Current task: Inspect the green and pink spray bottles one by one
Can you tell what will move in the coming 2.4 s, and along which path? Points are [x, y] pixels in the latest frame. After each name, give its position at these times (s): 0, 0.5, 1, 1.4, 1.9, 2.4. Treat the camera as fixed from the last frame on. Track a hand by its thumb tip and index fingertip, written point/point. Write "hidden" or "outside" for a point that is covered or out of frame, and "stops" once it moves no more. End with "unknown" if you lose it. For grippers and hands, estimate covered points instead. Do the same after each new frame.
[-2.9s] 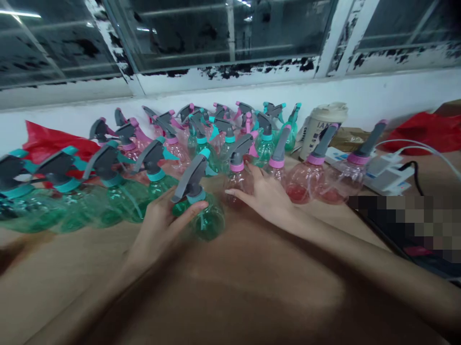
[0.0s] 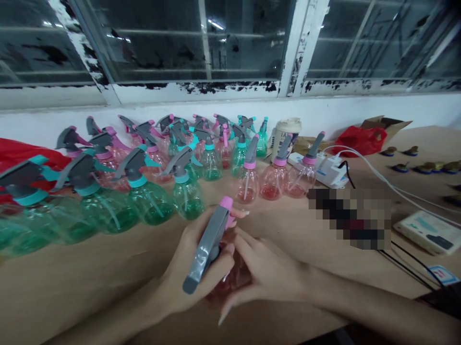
pink spray bottle: [222, 259] [223, 237] [221, 235] [220, 234] [222, 219] [224, 218]
left hand: [232, 245]/[241, 216] [231, 223]/[246, 198] unknown
right hand: [224, 316]/[215, 242] [258, 194]/[266, 182] [242, 184]/[256, 170] [257, 198]/[267, 173] [248, 229]/[242, 228] [242, 231]/[232, 226]

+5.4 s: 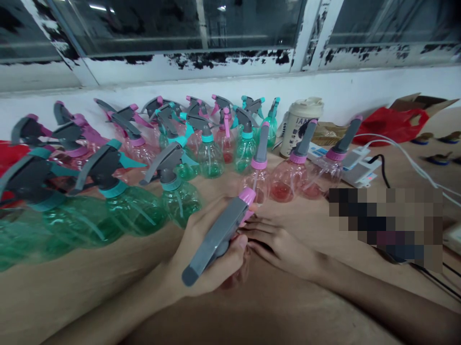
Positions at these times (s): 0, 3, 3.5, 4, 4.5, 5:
pink spray bottle: [225, 249] hidden hidden [233, 254] [228, 201] [220, 188]
right hand: [252, 245]/[237, 234] [252, 247]/[237, 237] [257, 247]/[247, 224] [219, 307]/[225, 232] [218, 229]/[233, 193] [212, 210]/[226, 181]

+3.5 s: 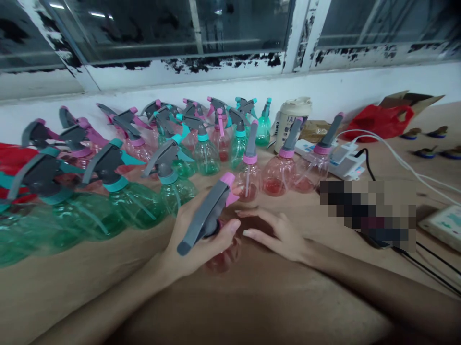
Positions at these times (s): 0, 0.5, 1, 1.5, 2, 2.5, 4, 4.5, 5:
pink spray bottle: hidden [221, 233] [220, 193] [213, 182] [210, 180] stops
pink spray bottle: [249, 167] [249, 167] [249, 167] [249, 167] [249, 167] [249, 167] [246, 242] [218, 245] [214, 245]
right hand: [248, 235]/[239, 216] [210, 283]/[216, 219] [212, 220]/[226, 187] [207, 204]/[220, 177] [202, 198]/[217, 174] [258, 180]/[262, 172] [228, 285]/[241, 235] [241, 276]/[236, 235] [253, 218]/[254, 223]

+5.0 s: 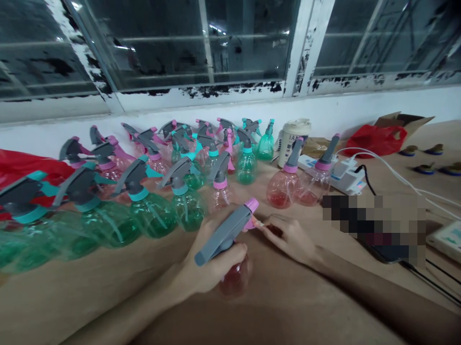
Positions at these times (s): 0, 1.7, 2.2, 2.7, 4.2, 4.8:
pink spray bottle: [230, 249] hidden [235, 248] [236, 247] [239, 243] [238, 243]
right hand: [262, 229]/[263, 234] [266, 232]/[263, 227] [260, 251]/[252, 230] [261, 250]/[252, 234] [265, 244]/[254, 233] [264, 245]/[252, 231]

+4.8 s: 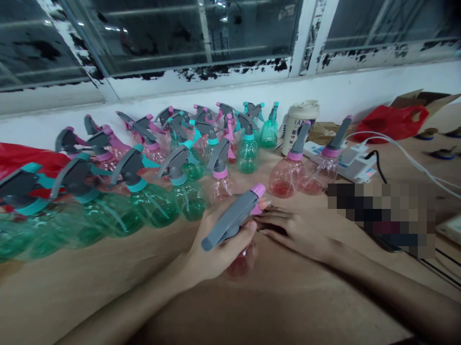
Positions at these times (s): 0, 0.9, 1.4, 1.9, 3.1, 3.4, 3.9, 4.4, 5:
pink spray bottle: [236, 234] [232, 237] [245, 237] [283, 244] [259, 172] stops
pink spray bottle: [290, 165] [290, 165] [290, 165] [290, 165] [290, 165] [290, 165] [290, 165] [291, 164] [298, 220]
left hand: [251, 222]/[268, 210] [246, 225]/[248, 228] [265, 226]/[264, 193] [313, 261]/[294, 198] [235, 244]/[241, 239] [236, 244]/[241, 240] [238, 244]/[242, 240] [238, 244]/[243, 241] [278, 246]/[272, 211]
right hand: [265, 233]/[253, 220] [264, 234]/[253, 221] [280, 277]/[268, 223] [266, 284]/[268, 244] [248, 188]/[262, 169] [249, 185]/[264, 164] [301, 173]/[308, 162] [286, 173]/[296, 158] [290, 249]/[305, 223]

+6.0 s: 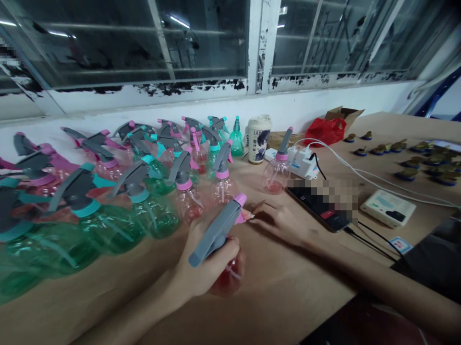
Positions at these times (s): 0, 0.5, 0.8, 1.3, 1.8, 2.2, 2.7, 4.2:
pink spray bottle: [223, 249] [222, 244] [219, 243] [216, 245] [216, 242] [216, 245] [216, 244] [219, 239]
left hand: [232, 237]/[247, 214] [235, 237]/[254, 214] [235, 238]/[251, 214] [235, 239]/[253, 221] [238, 238]/[248, 226] [235, 237]/[246, 231] [236, 240]/[243, 238] [231, 235]/[243, 232]

